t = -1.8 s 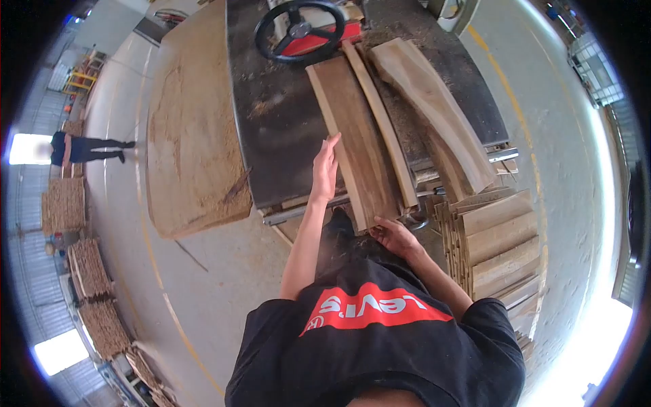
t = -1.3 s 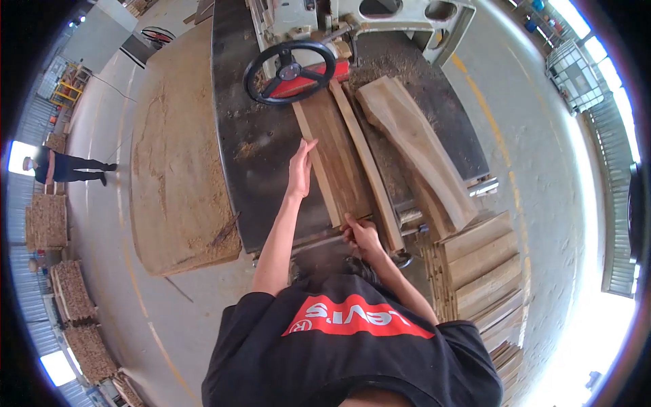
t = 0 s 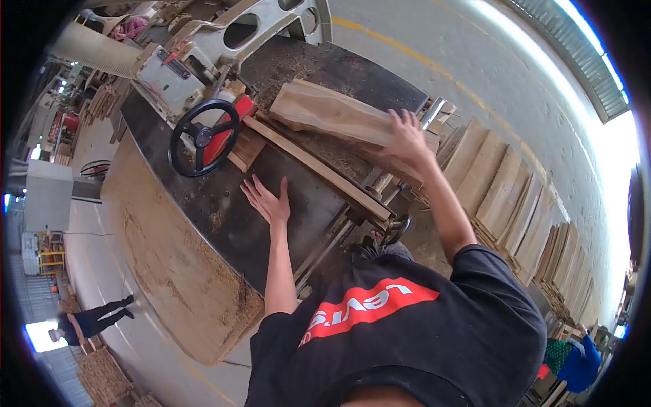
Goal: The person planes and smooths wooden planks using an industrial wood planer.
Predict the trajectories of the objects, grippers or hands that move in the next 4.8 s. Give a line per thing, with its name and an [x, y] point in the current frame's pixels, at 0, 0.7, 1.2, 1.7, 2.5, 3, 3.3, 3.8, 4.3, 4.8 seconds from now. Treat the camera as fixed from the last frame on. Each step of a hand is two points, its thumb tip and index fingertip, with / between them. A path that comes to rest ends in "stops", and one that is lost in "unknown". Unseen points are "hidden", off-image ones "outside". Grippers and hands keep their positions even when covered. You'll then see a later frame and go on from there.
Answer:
wide brown wooden plank: [245, 149] [245, 149] [245, 149] [245, 149] [245, 149] [245, 149] [245, 149] [155, 227] [189, 260] [232, 285]
wavy-edged wooden plank: [341, 115] [368, 134] [366, 173] [328, 204] [293, 200] [269, 175] [258, 168] [242, 162] [237, 157] hidden
left hand: [284, 179]/[254, 173] [358, 197]/[348, 184] [365, 175]/[377, 170] [336, 214]/[332, 203] [339, 222]/[295, 220] [304, 190]/[263, 189] [246, 192]/[215, 186] [179, 233]/[159, 244] [208, 286]/[217, 263] [262, 313]/[263, 284]
right hand: [381, 150]/[392, 110] [399, 189]/[419, 150] [397, 233]/[396, 225] [416, 274]/[401, 240] [366, 244]/[361, 249] [331, 216]/[335, 232] [304, 195]/[309, 210] [271, 175]/[277, 189] [295, 200]/[294, 206] [313, 242]/[314, 248]

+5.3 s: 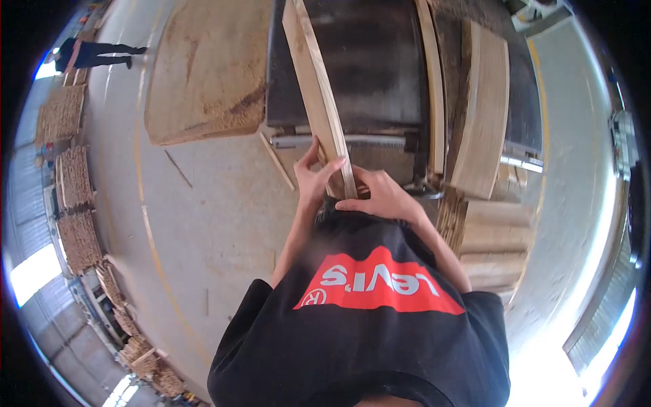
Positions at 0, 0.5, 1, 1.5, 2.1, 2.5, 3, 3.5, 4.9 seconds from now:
wide brown wooden plank: [315, 94] [338, 94] [348, 89] [363, 94] [360, 98] [373, 70] [370, 30] [361, 6] hidden
long thin wooden strip: [434, 81] [434, 81] [434, 81] [432, 70] [393, 101] [407, 89] [408, 73] [417, 75] [421, 81]
narrow two-tone wooden plank: hidden hidden hidden hidden outside outside outside outside [355, 57]
left hand: [339, 159]/[317, 137] [353, 165]/[330, 138] [358, 170]/[325, 139] [359, 199]/[345, 136] [360, 193]/[349, 130] [373, 170]/[365, 109] [373, 88]/[362, 34] outside [361, 137]/[342, 111]
right hand: [340, 203]/[343, 169] [358, 213]/[366, 170] [359, 207]/[375, 159] [436, 133]/[449, 124] [410, 149]/[417, 137] [390, 143]/[398, 120] [398, 124]/[409, 98] [400, 130]/[402, 100] [424, 157]/[438, 126]

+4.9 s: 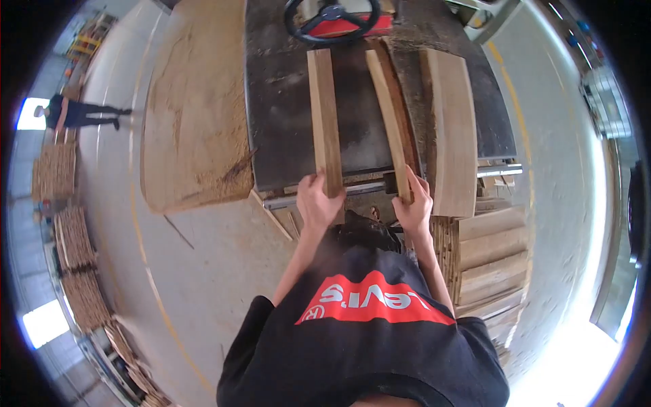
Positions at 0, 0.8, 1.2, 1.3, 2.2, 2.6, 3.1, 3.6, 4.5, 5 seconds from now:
wavy-edged wooden plank: hidden [237, 34] [237, 34] [237, 34] [237, 34] [243, 44] [246, 126] [293, 154] [334, 139] [366, 134]
long thin wooden strip: [391, 122] [398, 127] [401, 107] [396, 96] [380, 80] [380, 82] [387, 101] [393, 100] [398, 110] [398, 110]
narrow two-tone wooden plank: [324, 120] [373, 108] [366, 83] [362, 80] [333, 41] [333, 41] hidden hidden hidden hidden
left hand: [343, 191]/[322, 170] [386, 187]/[376, 141] [378, 146]/[367, 101] [378, 146]/[365, 102] [252, 49]/[228, 49] [251, 76]/[245, 75] [277, 148]/[275, 138] [331, 192]/[331, 183] [359, 201]/[339, 175] [385, 225]/[370, 167]
right hand: [402, 198]/[410, 167] [411, 179]/[423, 145] [413, 169]/[424, 135] [410, 165]/[419, 131] [397, 149]/[408, 126] [396, 145]/[416, 122] [398, 145]/[415, 123] [401, 146]/[415, 126] [401, 147]/[412, 132] [403, 145]/[412, 132]

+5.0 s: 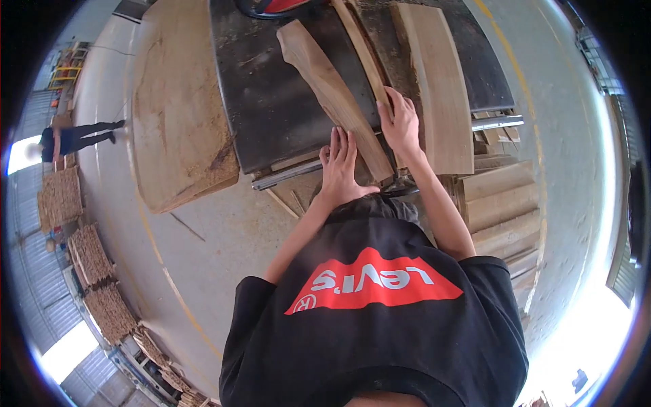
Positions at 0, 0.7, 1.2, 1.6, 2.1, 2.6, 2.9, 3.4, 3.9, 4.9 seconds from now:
wide brown wooden plank: hidden [186, 48] [186, 48] [186, 48] [184, 51] [197, 110] [211, 131] [268, 126] [329, 94] [331, 27]
wavy-edged wooden plank: [336, 97] [333, 42] [305, 25] [282, 9] [282, 9] hidden hidden hidden hidden hidden
long thin wooden strip: [368, 66] [361, 52] [353, 49] [354, 45] [353, 48] [356, 56] [359, 64] [366, 70] [367, 68] [374, 67]
left hand: [375, 191]/[348, 131] [357, 111]/[335, 60] [330, 70]/[304, 32] [204, 55]/[174, 61] [200, 65]/[192, 77] [194, 159]/[225, 115] [214, 172]/[240, 130] [317, 178]/[281, 165] [365, 183]/[336, 137] [339, 82]/[315, 45]
right hand: [381, 103]/[389, 88] [382, 101]/[388, 85] [374, 105]/[383, 85] [377, 107]/[386, 89] [375, 106]/[385, 86] [376, 104]/[384, 86] [376, 105]/[385, 87] [375, 105]/[385, 87] [379, 102]/[387, 88] [444, 122]/[462, 111]

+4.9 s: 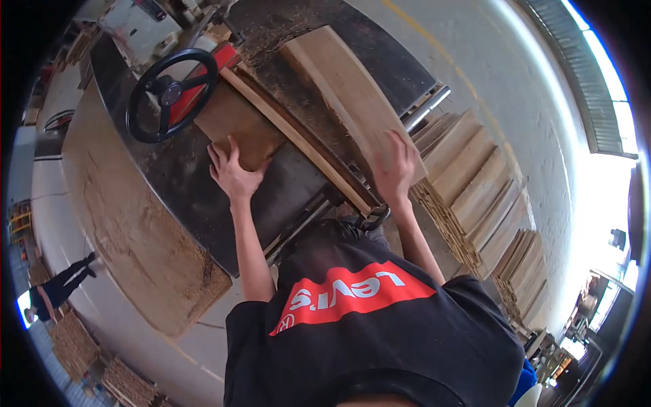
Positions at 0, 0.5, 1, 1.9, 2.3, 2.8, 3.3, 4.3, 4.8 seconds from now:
wide brown wooden plank: [236, 124] [213, 130] [213, 130] hidden hidden hidden hidden hidden hidden
wide pale bark-edged plank: [354, 102] [357, 108] [360, 132] [291, 219] [272, 201] [271, 176] [250, 145] [218, 120] [215, 114]
left hand: [268, 159]/[229, 136] [265, 145]/[230, 143] [308, 144]/[335, 134] [288, 241]/[277, 228] [291, 234]/[263, 210] [334, 244]/[278, 209] [289, 180]/[243, 170] [231, 154]/[200, 147] [228, 153]/[209, 149]
right hand: [377, 152]/[390, 135] [414, 160]/[409, 153] [401, 217]/[401, 201] [381, 285]/[369, 267] [338, 258]/[337, 241] [345, 227]/[339, 225] [308, 191]/[309, 208] [251, 137]/[249, 147] [280, 222]/[279, 222]

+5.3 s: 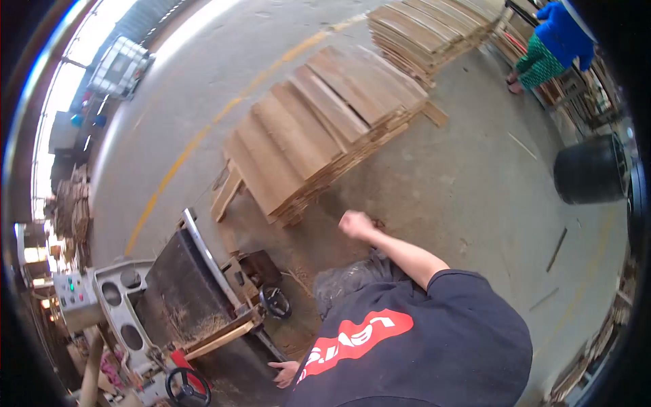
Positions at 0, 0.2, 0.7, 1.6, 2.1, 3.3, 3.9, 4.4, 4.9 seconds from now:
bundle of wooden planks: [356, 86] [356, 86] [356, 86] [356, 90] [361, 92] [394, 121] [395, 131] [423, 134] [410, 133]
left hand: [269, 356]/[267, 371] [313, 311]/[321, 317] [336, 152]/[348, 151] [383, 149]/[385, 142] [385, 149]/[390, 145] unknown
right hand: [341, 222]/[343, 223] [411, 178]/[409, 183] [442, 138]/[443, 146] [310, 63]/[318, 67] [319, 63]/[327, 67] [363, 78]/[367, 79] [372, 76]/[375, 85] [405, 75]/[406, 82] [397, 60]/[397, 68]

